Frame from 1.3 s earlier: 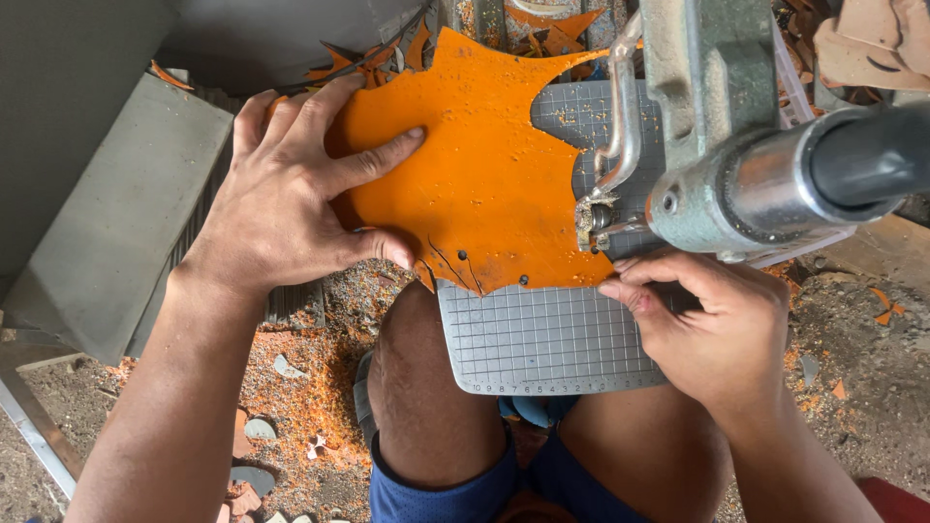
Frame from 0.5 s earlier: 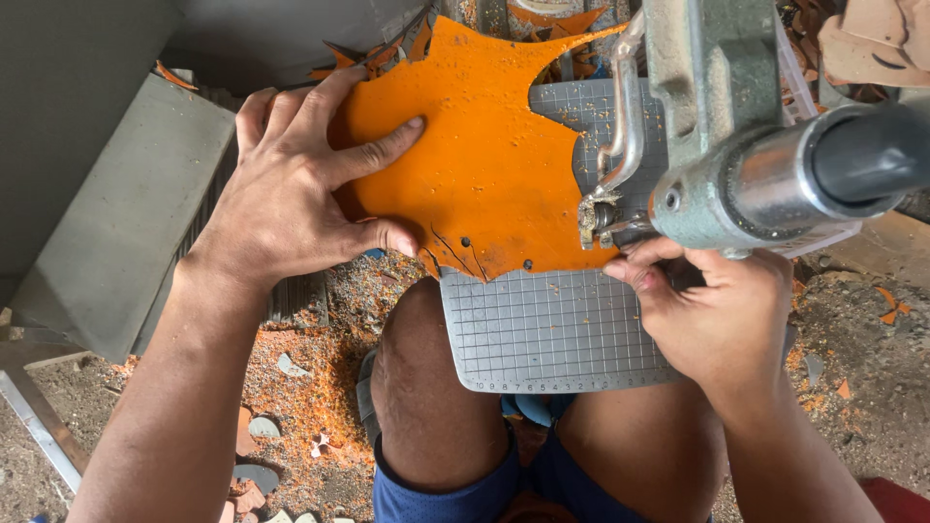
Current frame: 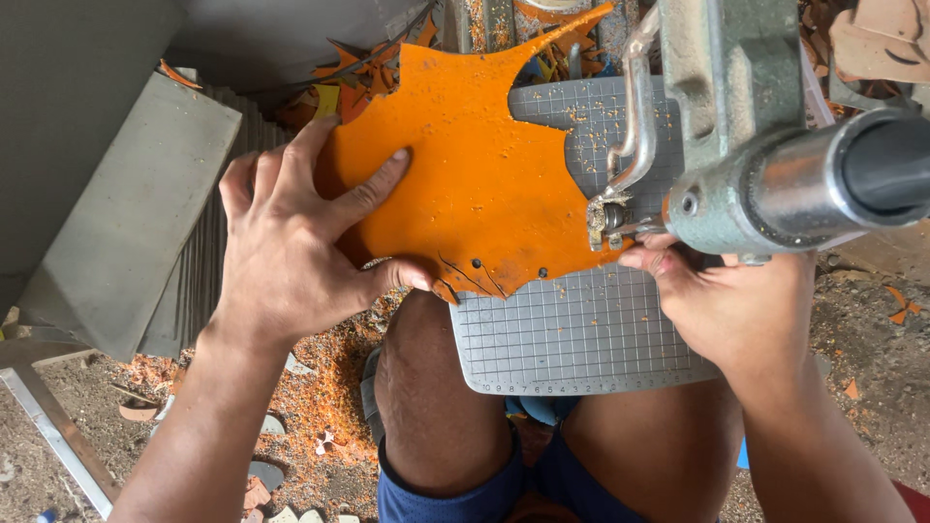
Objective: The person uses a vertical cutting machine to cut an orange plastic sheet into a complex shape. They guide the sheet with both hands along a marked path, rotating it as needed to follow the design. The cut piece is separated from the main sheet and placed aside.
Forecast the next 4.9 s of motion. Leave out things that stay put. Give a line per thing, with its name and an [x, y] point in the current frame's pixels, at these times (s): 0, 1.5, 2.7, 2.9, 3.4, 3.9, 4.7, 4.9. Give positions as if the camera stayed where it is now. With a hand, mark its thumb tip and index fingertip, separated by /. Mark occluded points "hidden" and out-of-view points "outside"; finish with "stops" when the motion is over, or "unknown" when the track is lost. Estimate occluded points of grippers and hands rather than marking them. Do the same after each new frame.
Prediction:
large orange plastic sheet: [465, 177] [459, 273] [522, 399] [569, 420] [592, 411] [598, 411] [606, 406] [614, 397]
left hand: [437, 285]/[397, 163] [494, 369]/[395, 280] outside/[514, 439] [522, 453]/[495, 376] [550, 422]/[533, 327] [558, 429]/[540, 328] [554, 416]/[551, 325] [559, 409]/[556, 320]
right hand: [657, 245]/[671, 225] [649, 187]/[645, 186] [578, 401]/[584, 339] [598, 413]/[601, 351] [623, 399]/[620, 342] [627, 395]/[625, 341] [642, 378]/[632, 338] [655, 360]/[642, 324]

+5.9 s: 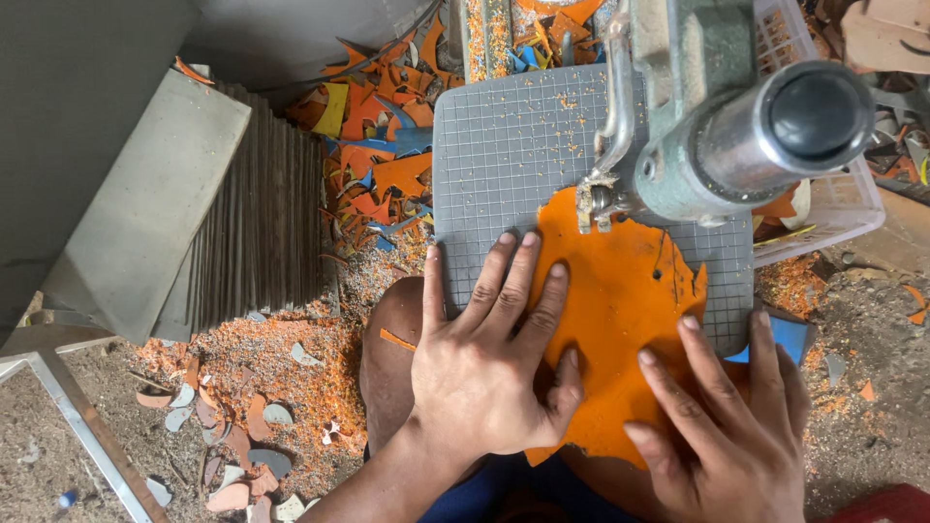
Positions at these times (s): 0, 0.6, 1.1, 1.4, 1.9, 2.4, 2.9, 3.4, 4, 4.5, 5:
large orange plastic sheet: [610, 331] [615, 307] [614, 293] [621, 281] [630, 268] [644, 255] [643, 253] [657, 238] [655, 218] [637, 201] [620, 171]
left hand: [568, 353]/[554, 266] [584, 324]/[542, 223] [601, 309]/[537, 203] [607, 296]/[536, 191] [624, 271]/[541, 172] [626, 248]/[531, 162] [635, 248]/[517, 160] [507, 353]/[521, 305] [547, 357]/[544, 307] [573, 346]/[557, 289] [601, 338]/[574, 282]
right hand: [627, 424]/[646, 357] [642, 373]/[657, 332] [655, 348]/[668, 309] [664, 339]/[674, 298] [679, 307]/[687, 270] [692, 270]/[697, 236] [686, 244]/[720, 197] [579, 365]/[593, 311] [613, 345]/[625, 294] [634, 316]/[647, 274] [667, 287]/[674, 241]

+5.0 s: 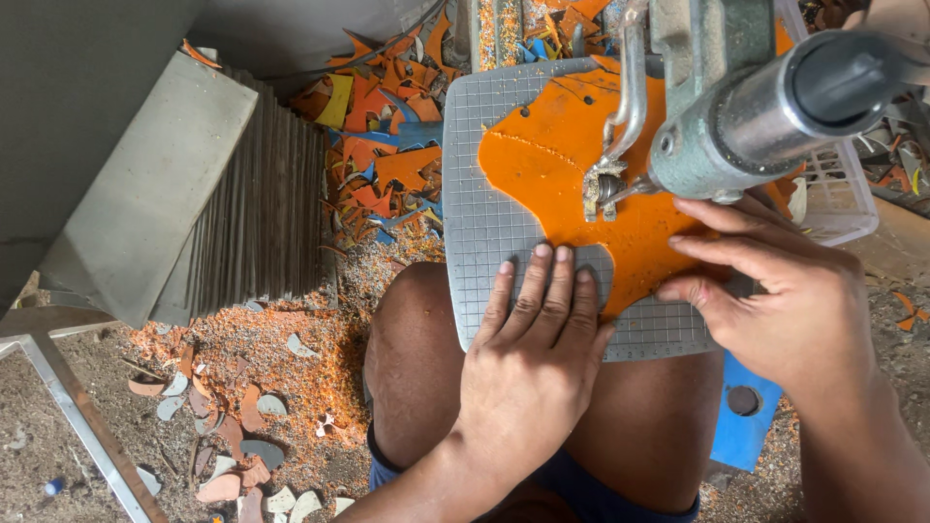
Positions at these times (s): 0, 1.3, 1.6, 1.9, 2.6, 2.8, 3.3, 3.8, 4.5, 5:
large orange plastic sheet: [632, 167] [578, 126] [559, 115] [546, 109] [543, 99] [543, 94] [539, 89] [537, 81] [708, 179] [702, 257]
left hand: [607, 330]/[583, 275] [517, 274]/[488, 209] [530, 276]/[502, 239] [545, 267]/[520, 228] [542, 244]/[527, 203] [545, 240]/[527, 198] [552, 227]/[527, 187] [550, 218]/[529, 178] [554, 392]/[538, 342] [553, 375]/[549, 336]
right hand: [673, 284]/[683, 238] [634, 228]/[657, 192] [654, 217]/[648, 204] [656, 203]/[632, 188] [656, 195]/[661, 185] [660, 190]/[662, 177] [659, 170]/[648, 132] [649, 164]/[639, 149] [675, 257]/[705, 233] [628, 399]/[644, 333]

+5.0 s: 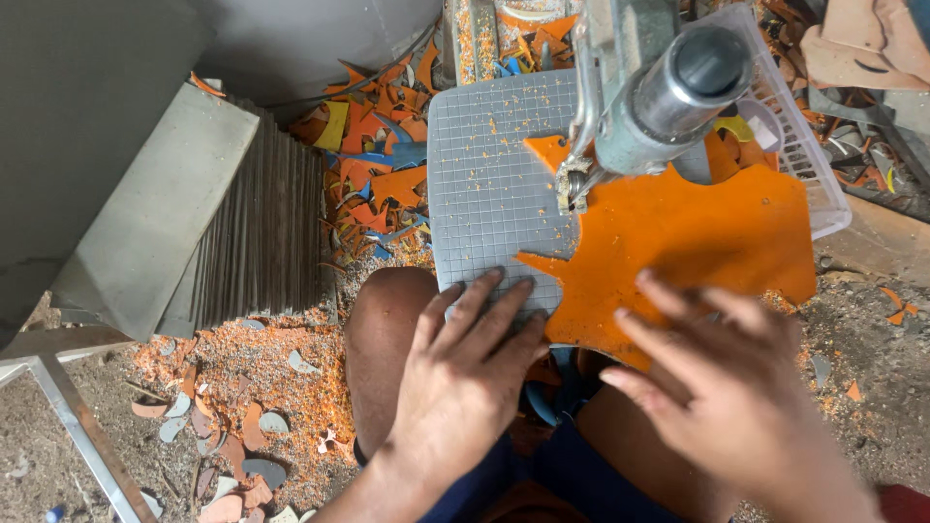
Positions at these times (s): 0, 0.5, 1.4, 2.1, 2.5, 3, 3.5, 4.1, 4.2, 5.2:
large orange plastic sheet: [676, 240] [670, 231] [664, 225] [661, 224] [662, 227] [660, 239] [643, 241] [625, 250] [621, 253] [585, 286]
left hand: [541, 355]/[536, 319] [535, 315]/[551, 286] [549, 292]/[551, 276] [530, 280]/[537, 262] [530, 258]/[510, 244] [521, 232]/[495, 213] [509, 208]/[484, 174] [538, 274]/[521, 234] [553, 291]/[526, 243] [564, 386]/[537, 319]
right hand: [614, 379]/[627, 315] [686, 346]/[674, 218] [682, 290]/[682, 207] [671, 291]/[700, 194] [657, 303]/[703, 211] [661, 324]/[691, 227] [629, 323]/[676, 236] [587, 315]/[657, 250] [580, 320]/[651, 257] [682, 341]/[663, 300]

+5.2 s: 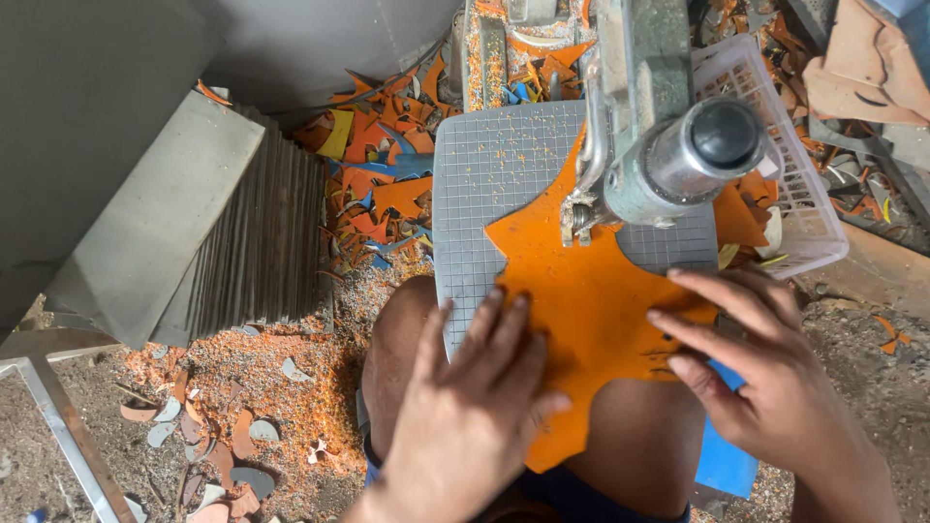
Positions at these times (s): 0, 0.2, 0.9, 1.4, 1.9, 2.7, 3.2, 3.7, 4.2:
large orange plastic sheet: [581, 305] [560, 298] [558, 285] [557, 274] [556, 260] [552, 229] [557, 215] [557, 200] [555, 181]
left hand: [560, 404]/[534, 337] [591, 448]/[539, 335] [561, 364]/[543, 301] [561, 354]/[545, 294] [552, 338]/[540, 277] [543, 313]/[537, 245] [543, 297]/[536, 230] [540, 280]/[537, 210] [534, 263]/[537, 196]
right hand: [675, 360]/[657, 320] [680, 382]/[645, 346] [694, 368]/[656, 328] [681, 352]/[657, 316] [675, 340]/[649, 302] [648, 324]/[630, 280] [642, 318]/[625, 273] [632, 311]/[619, 260] [618, 302]/[610, 250]

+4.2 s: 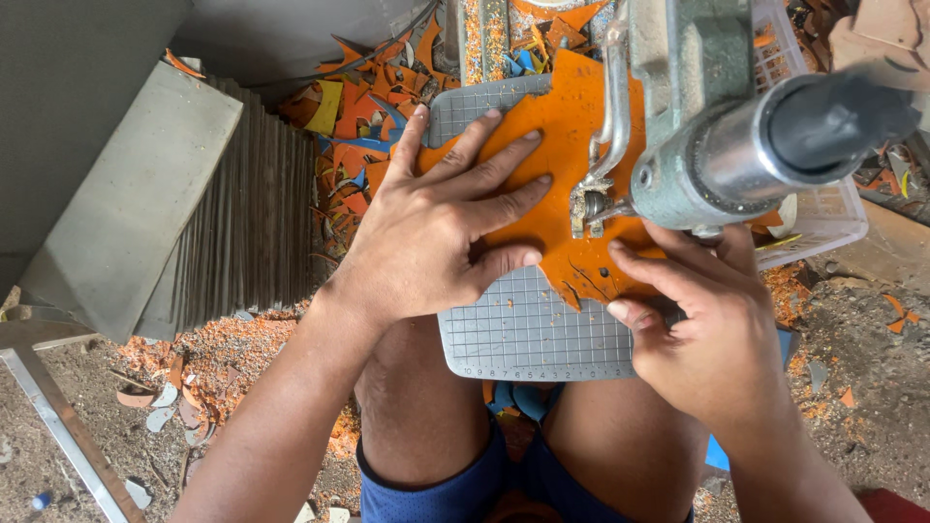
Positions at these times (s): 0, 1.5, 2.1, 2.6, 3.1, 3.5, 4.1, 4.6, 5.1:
large orange plastic sheet: [559, 174] [569, 147] [577, 135] [558, 126] [574, 134] [631, 168] [663, 222] [659, 217] [662, 199]
left hand: [535, 265]/[539, 192] [529, 202]/[545, 128] [542, 175]/[560, 93] [557, 273]/[522, 240] [602, 312]/[540, 259] [567, 305]/[534, 266] [552, 289]/[541, 259] [557, 275]/[543, 246] [563, 259]/[546, 229]
right hand: [625, 305]/[618, 251] [588, 276]/[606, 237] [555, 278]/[594, 242] [658, 268]/[678, 180] [636, 248]/[654, 154] [633, 264]/[687, 193] [616, 280]/[713, 204] [620, 271]/[710, 175] [622, 251]/[699, 152]

